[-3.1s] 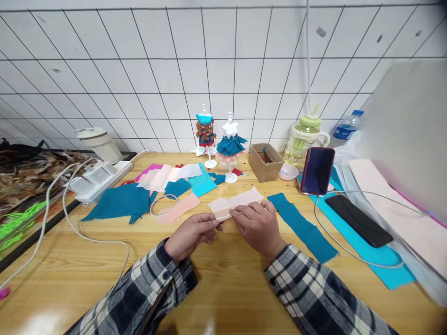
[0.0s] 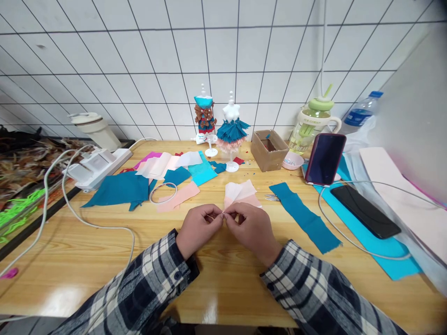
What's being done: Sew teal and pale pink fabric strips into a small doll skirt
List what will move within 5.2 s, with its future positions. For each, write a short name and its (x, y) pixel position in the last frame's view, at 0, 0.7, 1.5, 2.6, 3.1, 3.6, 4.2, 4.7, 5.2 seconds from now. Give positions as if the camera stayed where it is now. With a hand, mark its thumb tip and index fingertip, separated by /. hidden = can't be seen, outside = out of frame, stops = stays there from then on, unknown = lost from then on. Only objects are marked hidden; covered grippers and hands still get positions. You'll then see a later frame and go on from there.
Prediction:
pale pink two-tone fabric strip: (240, 195) (242, 195) (225, 187) (196, 183) (201, 187) (223, 214) (238, 198) (235, 199) (234, 192)
white tape backing strip: hidden (226, 213) (230, 200) (274, 135) (271, 149) hidden hidden hidden hidden
white tape backing strip: hidden hidden hidden hidden hidden (212, 223) (223, 198) stops
left hand: (224, 216)/(224, 222) (226, 213)/(226, 217) (204, 198)/(206, 196) (177, 194)/(184, 183) (184, 197)/(188, 190) (190, 196)/(198, 192) (225, 211)/(234, 208) (220, 207)/(220, 210) (222, 212)/(224, 214)
right hand: (228, 216)/(225, 216) (226, 214)/(225, 211) (240, 202)/(243, 206) (278, 135)/(277, 136) (266, 154)/(268, 152) (236, 205)/(227, 200) (249, 185)/(245, 183) (251, 182)/(254, 178) (227, 210)/(225, 210)

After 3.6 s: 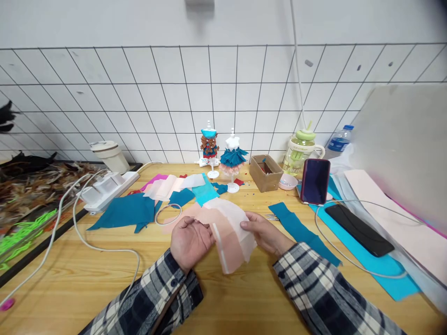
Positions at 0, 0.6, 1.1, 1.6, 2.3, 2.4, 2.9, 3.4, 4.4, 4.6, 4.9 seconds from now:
pale pink two-tone fabric strip: (229, 233) (242, 217) (239, 218) (238, 212) (234, 213) (234, 213) (231, 215) (233, 215) (230, 214) (235, 235) (245, 247)
white tape backing strip: (219, 242) (230, 218) (225, 219) (228, 220) (226, 221) (226, 222) (224, 223) (224, 223) (227, 225) (234, 221) (247, 214)
left hand: (198, 215)/(206, 212) (231, 230)/(238, 227) (226, 227)/(225, 230) (227, 231)/(229, 233) (227, 233)/(228, 235) (227, 233)/(228, 235) (224, 230)/(225, 233) (220, 229)/(222, 234) (225, 233)/(226, 238) (230, 236)/(230, 244) (227, 243)/(224, 250)
right hand: (241, 224)/(232, 219) (252, 205)/(247, 203) (253, 202)/(255, 198) (232, 229)/(230, 229) (232, 232)/(231, 233) (232, 231)/(231, 232) (230, 233)/(225, 232) (228, 235)/(223, 232) (230, 234)/(229, 235) (239, 224)/(239, 224) (253, 210)/(252, 213)

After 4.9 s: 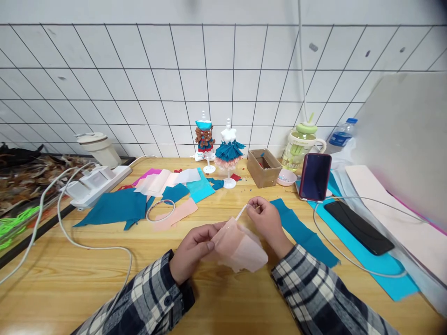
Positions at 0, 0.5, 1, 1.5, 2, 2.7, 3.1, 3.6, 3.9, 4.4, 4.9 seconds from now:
pale pink two-tone fabric strip: (239, 248) (214, 250) (211, 249) (212, 249) (214, 247) (214, 256) (229, 229) (235, 237) (230, 253) (226, 254) (226, 265)
white tape backing strip: (242, 212) (285, 165) (272, 164) stops
left hand: (219, 243)/(216, 250) (202, 227)/(203, 230) (203, 226)/(203, 229) (205, 227)/(202, 234) (207, 227)/(205, 233) (210, 229)/(207, 234) (209, 217)/(217, 214) (216, 219)/(217, 220) (227, 235)/(231, 233) (220, 231)/(224, 236) (220, 236)/(220, 243)
right hand: (249, 207)/(248, 210) (287, 166)/(288, 167) (280, 165)/(273, 161) (279, 165)/(272, 162) (282, 178)/(278, 174) (240, 224)/(238, 225) (250, 211)/(253, 214) (253, 205)/(249, 196) (226, 228)/(224, 229) (226, 229)/(222, 229) (227, 234)/(225, 236)

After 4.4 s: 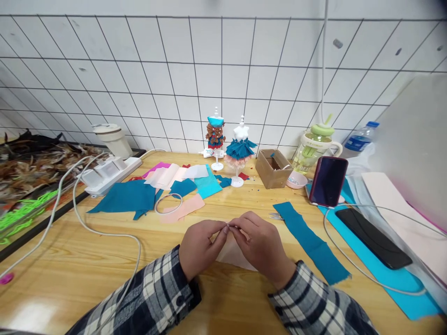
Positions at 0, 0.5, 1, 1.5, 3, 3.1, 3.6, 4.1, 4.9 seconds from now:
pale pink two-tone fabric strip: (232, 252) (232, 263) (228, 261) stops

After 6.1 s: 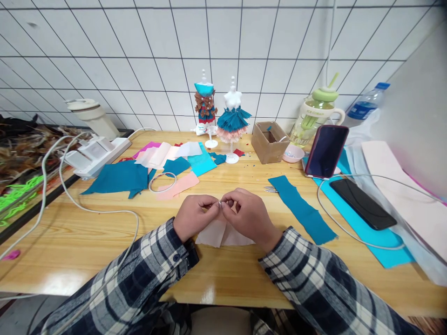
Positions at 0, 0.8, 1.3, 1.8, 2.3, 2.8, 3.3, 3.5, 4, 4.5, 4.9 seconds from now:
pale pink two-tone fabric strip: (222, 231) (223, 222) (219, 211) (219, 206) (224, 204) (224, 206) (223, 206) (224, 206) (223, 217) (219, 216) (223, 217)
white tape backing strip: (221, 204) (225, 197) (248, 182) (273, 131) (273, 139) (268, 141) hidden hidden hidden hidden hidden
left hand: (220, 205)/(221, 213) (213, 194)/(208, 207) (199, 184)/(205, 191) (202, 187)/(207, 180) (205, 193)/(211, 180) (205, 196)/(212, 188) (204, 192)/(210, 186) (205, 193)/(210, 185) (213, 174)/(209, 161) (216, 216)/(216, 185) (205, 207)/(224, 204)
right hand: (224, 205)/(222, 205) (232, 201)/(232, 202) (252, 181)/(252, 185) (278, 131)/(276, 130) (280, 138)/(276, 137) (280, 139)/(272, 140) (292, 142)/(276, 128) (263, 197)/(248, 198) (246, 270)/(228, 240) (267, 197)/(256, 189) (307, 197)/(306, 197)

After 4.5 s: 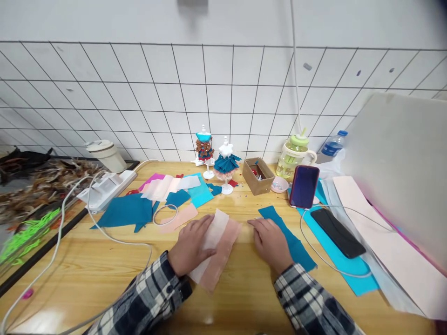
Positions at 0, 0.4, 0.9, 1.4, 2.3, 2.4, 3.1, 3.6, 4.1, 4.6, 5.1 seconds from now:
pale pink two-tone fabric strip: (217, 248) (221, 247) (219, 240) (218, 238) (218, 236) (219, 236) (219, 236) (219, 238) (219, 236) (217, 236) (213, 237)
teal fabric strip: (291, 237) (285, 237) (276, 229) (225, 295) (207, 279) (208, 279) (209, 278) (228, 267) (229, 264) (225, 266) (229, 268)
left hand: (215, 249)/(214, 219) (205, 239)/(222, 235) (199, 243)/(205, 226) (212, 286)/(211, 285) (196, 260)/(200, 255) (201, 264)/(200, 255) (201, 266)/(199, 255) (201, 266)/(199, 256) (200, 265)/(199, 255) (192, 259)/(194, 249) (228, 259)/(234, 241)
right hand: (258, 229)/(249, 222) (293, 228)/(293, 226) (271, 224)/(269, 222) (225, 283)/(223, 279) (209, 261)/(211, 263) (208, 261)/(211, 262) (210, 263)/(216, 260) (242, 249)/(242, 247) (246, 242)/(248, 240) (243, 246)/(246, 242) (237, 253)/(240, 250)

